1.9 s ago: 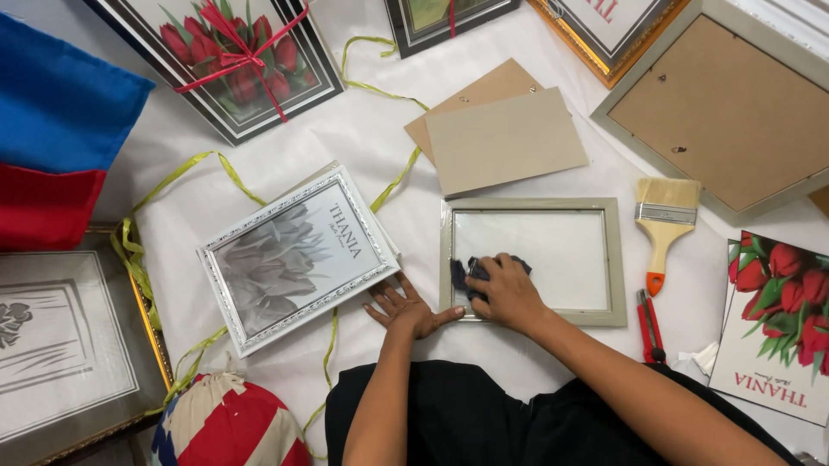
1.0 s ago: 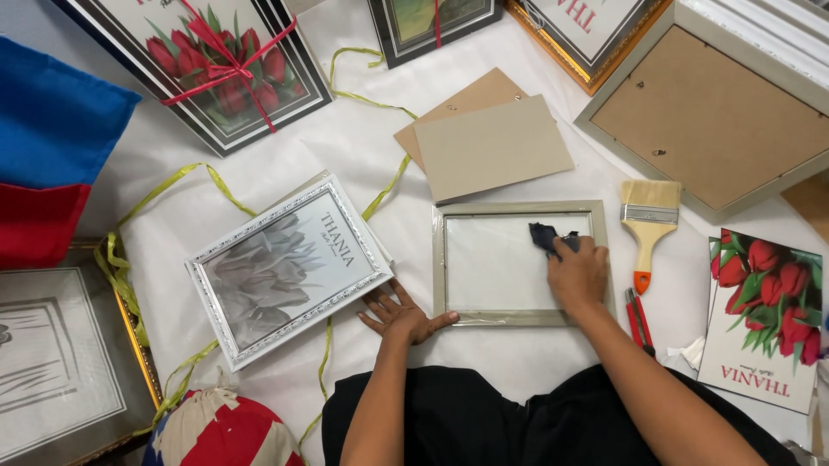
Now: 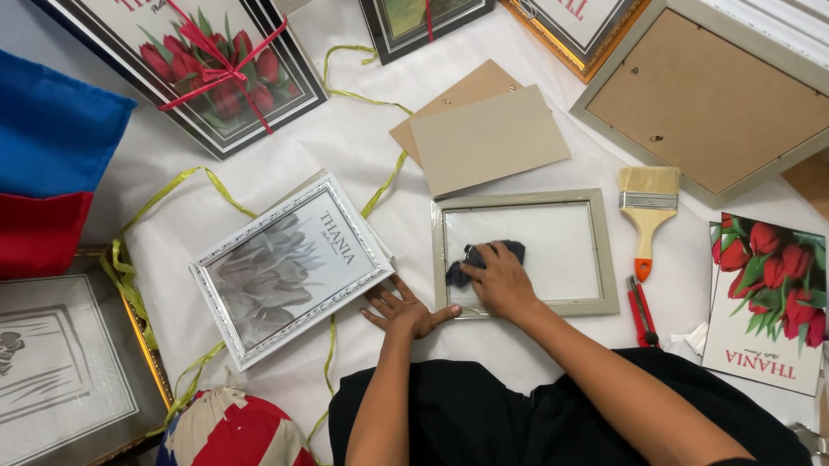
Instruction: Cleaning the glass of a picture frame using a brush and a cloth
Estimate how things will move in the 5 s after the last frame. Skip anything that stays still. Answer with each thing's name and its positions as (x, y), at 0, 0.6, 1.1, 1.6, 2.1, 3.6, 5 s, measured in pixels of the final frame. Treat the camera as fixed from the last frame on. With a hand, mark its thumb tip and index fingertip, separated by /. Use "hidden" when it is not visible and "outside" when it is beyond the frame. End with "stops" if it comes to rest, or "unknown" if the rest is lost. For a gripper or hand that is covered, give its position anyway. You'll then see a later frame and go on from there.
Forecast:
dark cleaning cloth: (483, 261) (485, 238) (482, 246) (535, 223) (493, 237) (549, 212) (498, 271)
right hand: (475, 278)/(464, 268) (482, 252)/(467, 244) (474, 259)/(461, 247) (525, 234)/(522, 218) (479, 248)/(475, 231) (542, 223)/(544, 206) (500, 296)/(485, 281)

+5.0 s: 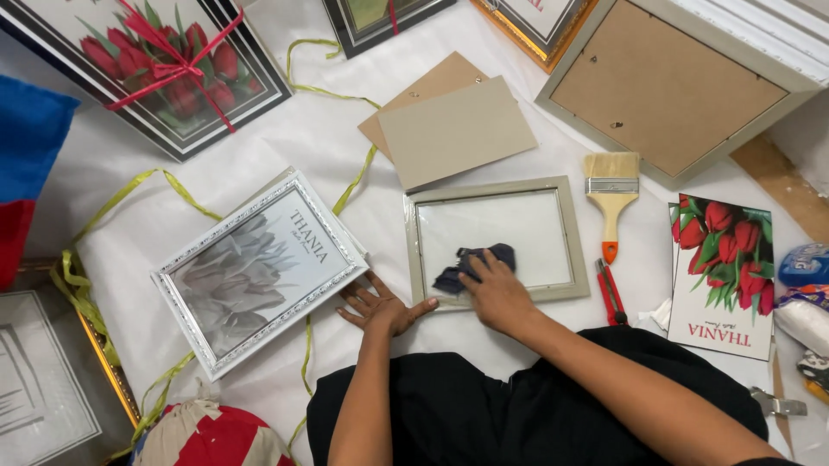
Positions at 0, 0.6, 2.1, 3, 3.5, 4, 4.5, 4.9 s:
dark cleaning cloth: (474, 267) (461, 256) (507, 247) (451, 218) (534, 199) (530, 205) (539, 223) (487, 214)
right hand: (477, 291)/(462, 277) (452, 283)/(445, 261) (500, 268)/(489, 254) (440, 231)/(431, 217) (532, 215)/(540, 204) (533, 220)/(539, 202) (543, 218)/(555, 203) (484, 237)/(496, 222)

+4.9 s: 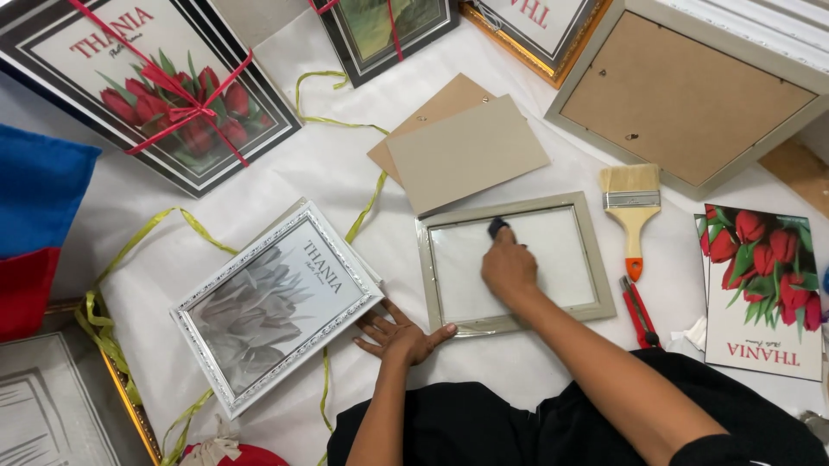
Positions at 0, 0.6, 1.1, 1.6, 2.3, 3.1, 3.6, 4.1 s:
dark cleaning cloth: (500, 233) (552, 236) (474, 263) (477, 276) (458, 278) (549, 267) (461, 271) (470, 270)
right hand: (498, 256)/(510, 241) (558, 239)/(555, 220) (471, 279)/(447, 271) (471, 306)/(459, 312) (451, 308)/(454, 250) (541, 298)/(550, 242) (457, 307)/(441, 284) (457, 287)/(455, 258)

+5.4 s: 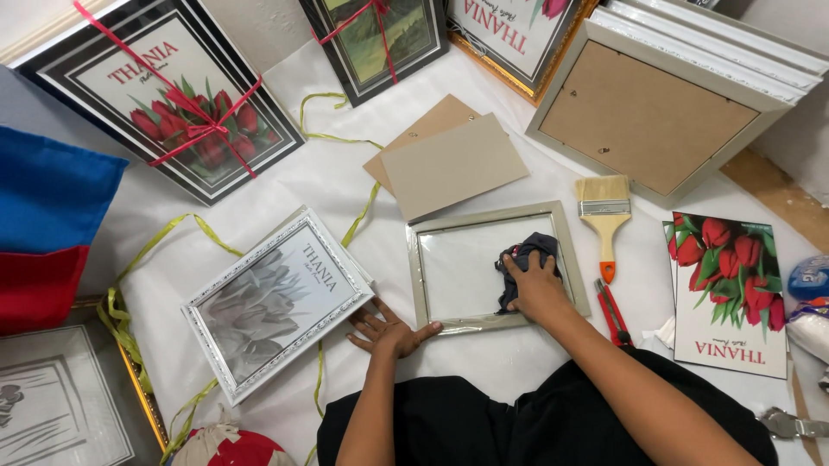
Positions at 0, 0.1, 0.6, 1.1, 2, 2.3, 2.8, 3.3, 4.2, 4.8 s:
dark cleaning cloth: (527, 264) (528, 264) (521, 268) (467, 280) (636, 246) (655, 249) (643, 262) stops
wide paintbrush with orange-tipped wooden handle: (604, 216) (604, 216) (604, 216) (604, 216) (604, 216) (604, 216) (632, 200) (717, 131) (652, 190) (443, 257)
right hand: (511, 306)/(508, 259) (512, 307)/(510, 259) (508, 301)/(505, 262) (471, 303)/(451, 289) (605, 245)/(624, 246) (608, 258)/(629, 261) (641, 234)/(655, 204) (720, 183)/(733, 160) (648, 204)/(655, 194) (494, 249)/(479, 242)

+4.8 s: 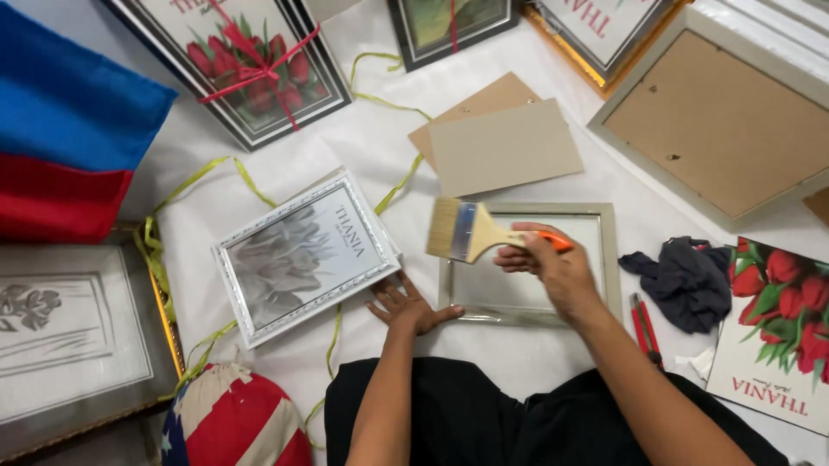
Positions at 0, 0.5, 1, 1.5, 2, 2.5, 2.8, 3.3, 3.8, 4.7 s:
wide paintbrush with orange-tipped wooden handle: (477, 233) (420, 262) (367, 277) (486, 264) (735, 246) (629, 234) (493, 282) (517, 250) (529, 281) (562, 258)
left hand: (464, 305)/(401, 274) (460, 307)/(405, 285) (443, 292)/(422, 298) (469, 299)/(409, 275) (470, 301)/(408, 273) (475, 301)/(407, 271) (471, 300)/(405, 271) stops
right hand: (531, 233)/(516, 224) (461, 259)/(450, 252) (387, 286)/(382, 274) (509, 270)/(505, 262) (722, 253)/(733, 246) (622, 249)/(630, 238) (488, 278)/(494, 278) (529, 252)/(525, 244) (538, 278)/(535, 262) (578, 261)/(570, 250)

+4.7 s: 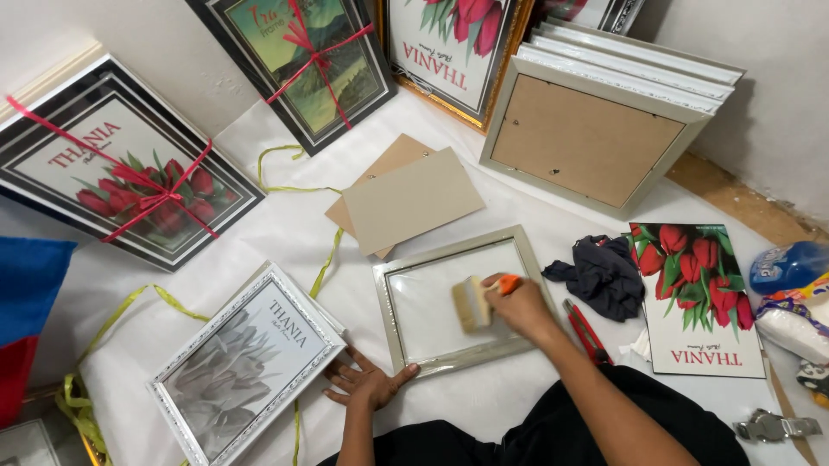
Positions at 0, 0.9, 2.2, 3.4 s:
wide paintbrush with orange-tipped wooden handle: (479, 299) (513, 272) (405, 279) (536, 274)
right hand: (493, 298)/(485, 289) (523, 274)/(517, 257) (412, 275)/(408, 269) (549, 279)/(543, 266)

